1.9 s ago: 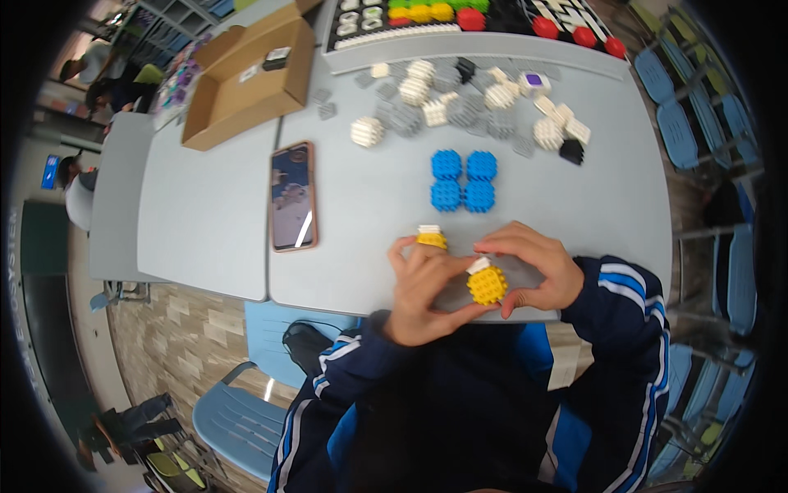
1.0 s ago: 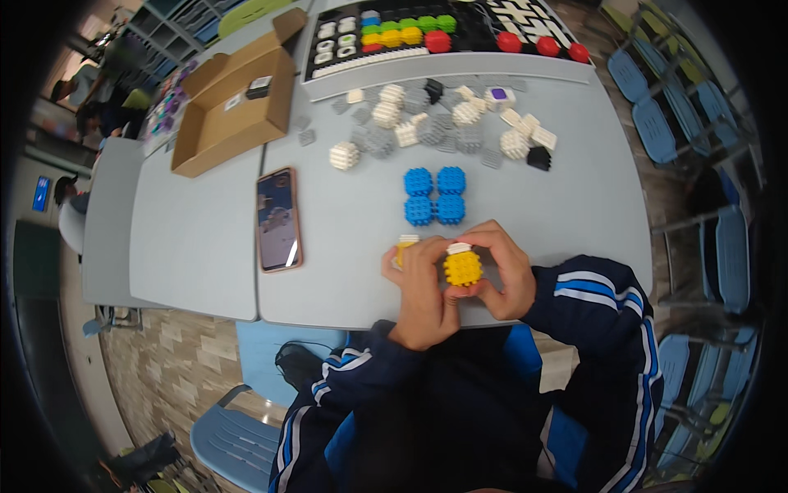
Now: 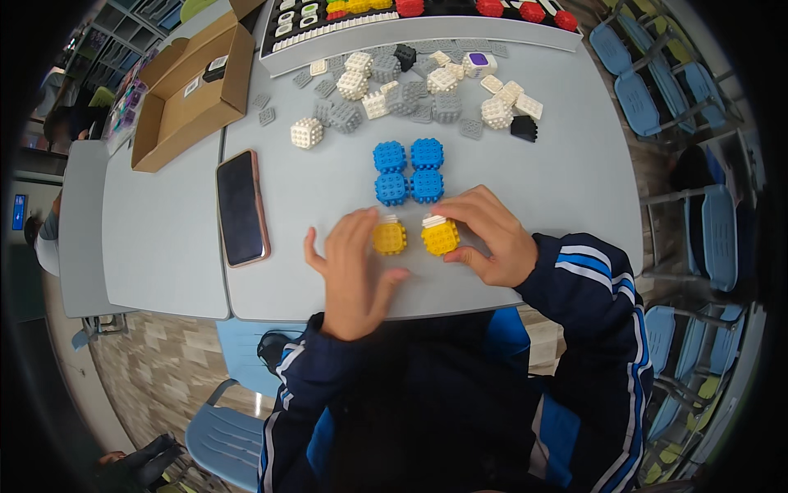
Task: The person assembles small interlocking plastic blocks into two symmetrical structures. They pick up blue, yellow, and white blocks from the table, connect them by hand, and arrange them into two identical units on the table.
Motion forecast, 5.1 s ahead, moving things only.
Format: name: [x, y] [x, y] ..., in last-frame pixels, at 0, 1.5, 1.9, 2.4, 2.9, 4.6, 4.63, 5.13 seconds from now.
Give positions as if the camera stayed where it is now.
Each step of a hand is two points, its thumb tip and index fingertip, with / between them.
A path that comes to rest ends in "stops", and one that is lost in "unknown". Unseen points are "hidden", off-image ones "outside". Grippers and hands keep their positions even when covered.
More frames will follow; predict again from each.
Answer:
yellow studded block with white connector: [389, 237] [395, 247] [397, 259] [399, 272] [397, 271] [393, 249] stops
white square connector plate: [491, 84] [493, 80] [458, 100] [395, 240] [394, 244] [389, 190] [388, 190] [380, 211]
left hand: [403, 265]/[379, 216] [392, 271]/[388, 240] [395, 281]/[391, 255] [399, 289]/[396, 269] [391, 287]/[394, 264] [398, 274]/[381, 235] [398, 272]/[380, 234] [373, 233]/[370, 199]
right hand: [449, 255]/[435, 210] [491, 83]/[500, 75] [473, 111]/[472, 89] [412, 257]/[398, 232] [406, 266]/[397, 240] [412, 202]/[403, 196] [412, 202]/[402, 195] [407, 228]/[388, 214]

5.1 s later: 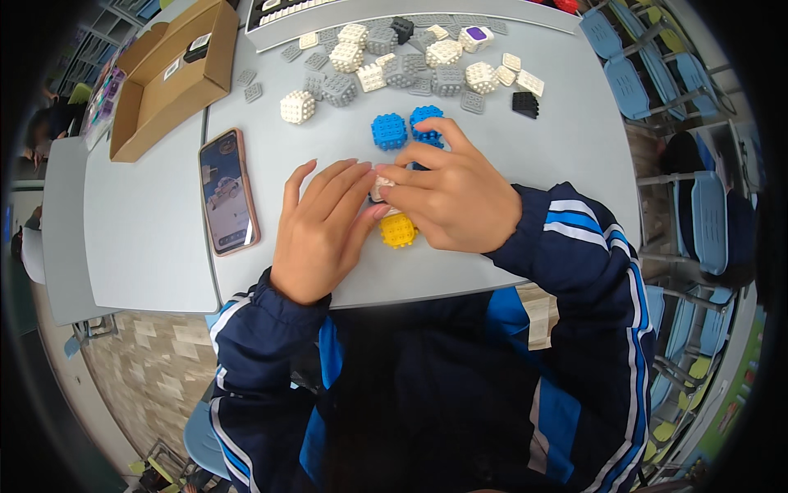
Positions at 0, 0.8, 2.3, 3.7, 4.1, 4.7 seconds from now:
blue studded block: [388, 177] [381, 193] [379, 185] [394, 187] stops
white square connector plate: [505, 75] [505, 75] [498, 115] [441, 162] stops
left hand: [373, 212]/[369, 176] [389, 228]/[369, 178] [358, 206]/[359, 175] [373, 207]/[375, 172] stops
right hand: [409, 206]/[389, 191] [412, 222]/[390, 189] [513, 110]/[493, 95] [442, 181]/[435, 145] [441, 182]/[437, 148] [442, 183]/[432, 155]

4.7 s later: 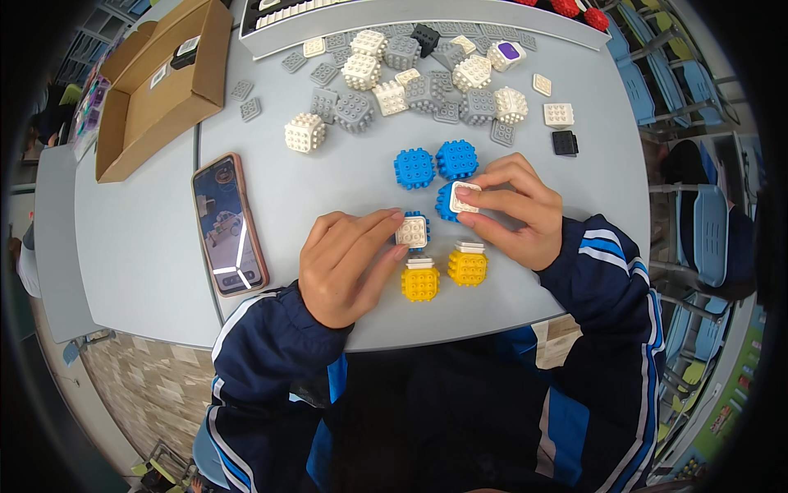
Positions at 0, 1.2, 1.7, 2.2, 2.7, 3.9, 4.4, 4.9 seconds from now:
blue studded block: [415, 229] [409, 226] [409, 225] [405, 228] [396, 229] [353, 228] [377, 235] [389, 229]
blue studded block: [454, 202] [451, 205] [456, 212] [471, 213] [491, 193] [495, 212] [498, 216] [491, 196]
white square connector plate: [411, 230] [406, 228] [405, 227] [402, 235] [401, 241] [344, 250] [370, 259] [388, 245]
white square connector plate: [465, 197] [457, 204] [461, 212] [480, 221] [498, 213] [506, 224] [512, 226] [501, 207]
left hand: [392, 248]/[398, 215] [385, 246]/[390, 215] [390, 245]/[390, 214] [391, 252]/[392, 211] [388, 257]/[396, 214] [348, 244]/[366, 233] [378, 256]/[389, 244] [407, 263]/[411, 213]
right hand: [464, 222]/[458, 195] [463, 224]/[452, 203] [459, 238]/[454, 217] [475, 241]/[465, 194] [491, 242]/[476, 169] [501, 233]/[475, 201] [514, 232]/[478, 206] [506, 209]/[469, 173]

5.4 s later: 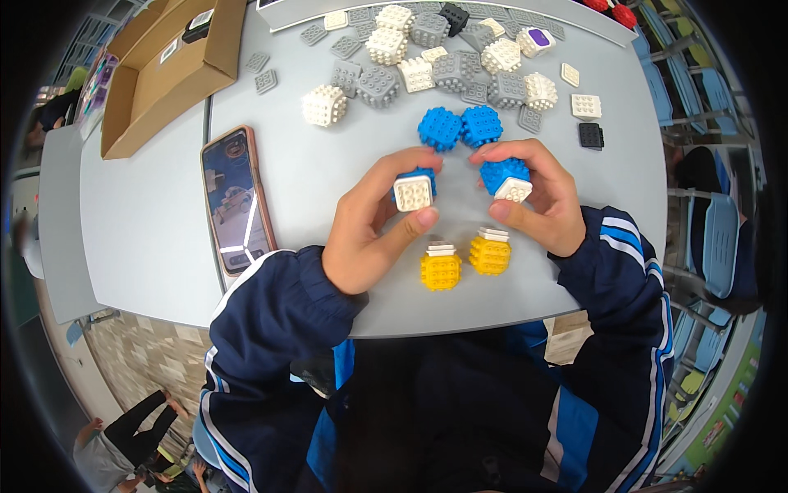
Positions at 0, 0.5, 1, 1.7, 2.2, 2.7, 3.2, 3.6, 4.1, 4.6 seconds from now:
blue studded block: [415, 185] [420, 169] [439, 192] [444, 203] [440, 200] [439, 201] [446, 203] stops
blue studded block: [504, 175] [503, 178] [490, 191] [483, 204] [476, 203] stops
blue studded block: [440, 128] [438, 105] stops
blue studded block: [480, 126] [483, 109] stops
white square connector plate: [412, 192] [414, 176] [441, 200] [446, 207] [441, 205] [439, 206] [444, 206] stops
white square connector plate: [513, 191] [522, 176] [499, 196] [492, 206] [482, 204] stops
left hand: [435, 211]/[435, 158] [446, 200]/[419, 140] [452, 226]/[443, 171] [449, 234]/[445, 176] [448, 229]/[439, 180] [444, 230]/[438, 184] [452, 253]/[433, 164] [442, 321]/[448, 174] [430, 290]/[453, 180] [425, 279]/[451, 184]
right hand: [490, 211]/[485, 155] [498, 199]/[497, 156] [481, 220]/[481, 173] [478, 243]/[469, 180] [470, 247]/[460, 180] [467, 243]/[458, 176] [472, 262]/[459, 164] [493, 307]/[461, 179] [483, 285]/[458, 176] [481, 274]/[457, 178]

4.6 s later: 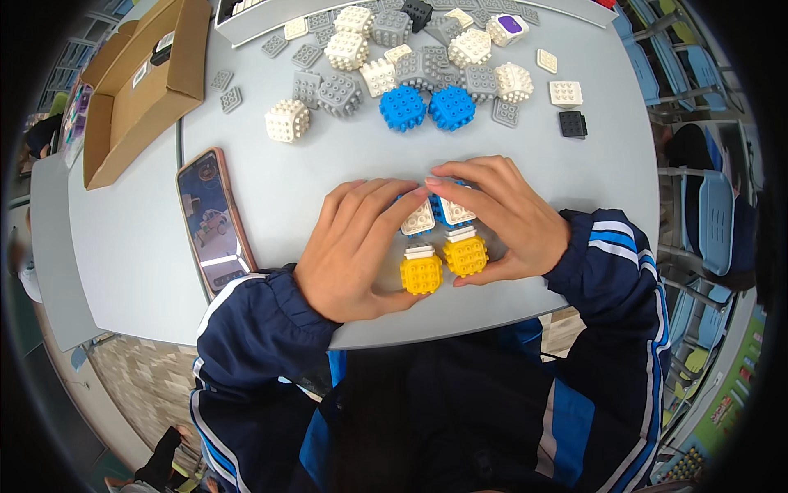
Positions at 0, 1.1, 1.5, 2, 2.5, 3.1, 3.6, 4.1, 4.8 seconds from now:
yellow studded block with white connector: [421, 272] [418, 262] [416, 262] [420, 273] [418, 274] [413, 254] [416, 273] [415, 263] [420, 260]
blue studded block: [419, 217] [415, 219] [412, 218] [416, 229] [414, 228] [404, 207] [410, 229] [409, 217] [409, 216]
blue studded block: [452, 205] [450, 199] [450, 198] [458, 220] [458, 222] [449, 206] [449, 229] [457, 220] [455, 219]
white square connector plate: [458, 207] [455, 199] [454, 197] [456, 221] [456, 224] [453, 207] [451, 231] [459, 218] [458, 218]
left hand: [407, 285]/[423, 190] [399, 275]/[420, 193] [398, 274]/[413, 182] [410, 286]/[420, 206] [402, 286]/[414, 209] [409, 274]/[409, 170] [415, 284]/[414, 206] [412, 292]/[413, 191] [364, 257]/[269, 180]
right hand: [464, 277]/[428, 183] [462, 257]/[432, 166] [457, 257]/[436, 177] [459, 280]/[439, 204] [460, 279]/[438, 208] [450, 275]/[434, 184] [454, 276]/[433, 209] [459, 277]/[439, 200] [460, 278]/[436, 191]

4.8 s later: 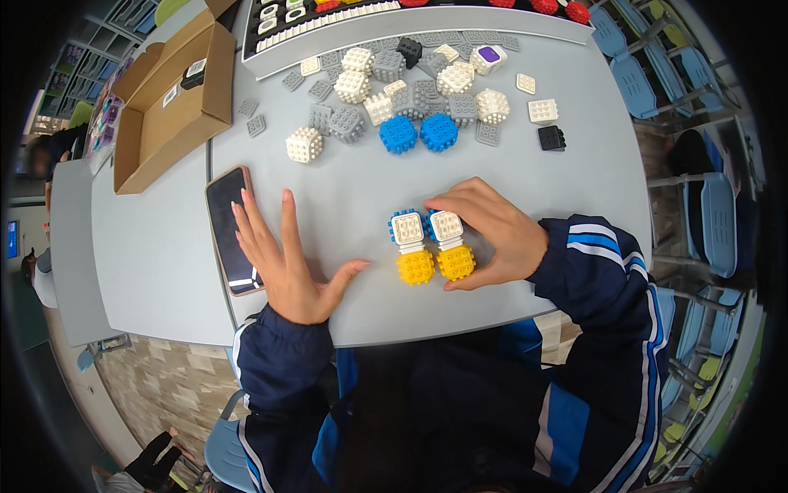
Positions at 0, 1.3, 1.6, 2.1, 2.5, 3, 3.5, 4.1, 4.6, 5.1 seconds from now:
yellow studded block with white connector: [456, 261] [466, 245] [466, 245] [466, 245] [466, 245] [466, 245] [466, 245] [466, 245] hidden hidden
yellow studded block with white connector: [416, 265] [407, 268] [410, 263] [412, 266] [404, 270] [403, 270] [397, 264] [405, 262] [403, 268] [399, 270]
white square connector plate: [408, 228] [390, 232] [392, 227] [390, 228] [385, 233] stops
white square connector plate: [447, 226] [454, 210] [454, 210] [454, 210] [454, 210] [454, 210] [454, 210] [454, 210] hidden hidden
white square connector plate: hidden hidden [482, 63] [496, 58] [408, 273] [406, 272] [402, 267] [408, 266] stops
white square connector plate: [526, 83] [526, 83] [526, 83] [526, 83] [526, 83] [526, 83] [526, 83] [528, 79] [399, 226] [390, 227]
left hand: [368, 264]/[288, 192] [422, 284]/[400, 210] [420, 278]/[398, 207] [418, 282]/[395, 196] [405, 276]/[398, 205] [409, 276]/[400, 209] [405, 272]/[395, 209] [414, 277]/[400, 207] stops
right hand: [454, 283]/[428, 203] [493, 81]/[474, 68] [495, 79]/[484, 70] [512, 77]/[503, 54] [431, 282]/[424, 267] [424, 287]/[421, 275] [434, 286]/[418, 267] [521, 89]/[522, 62] [407, 256]/[404, 226] [407, 251]/[399, 239]

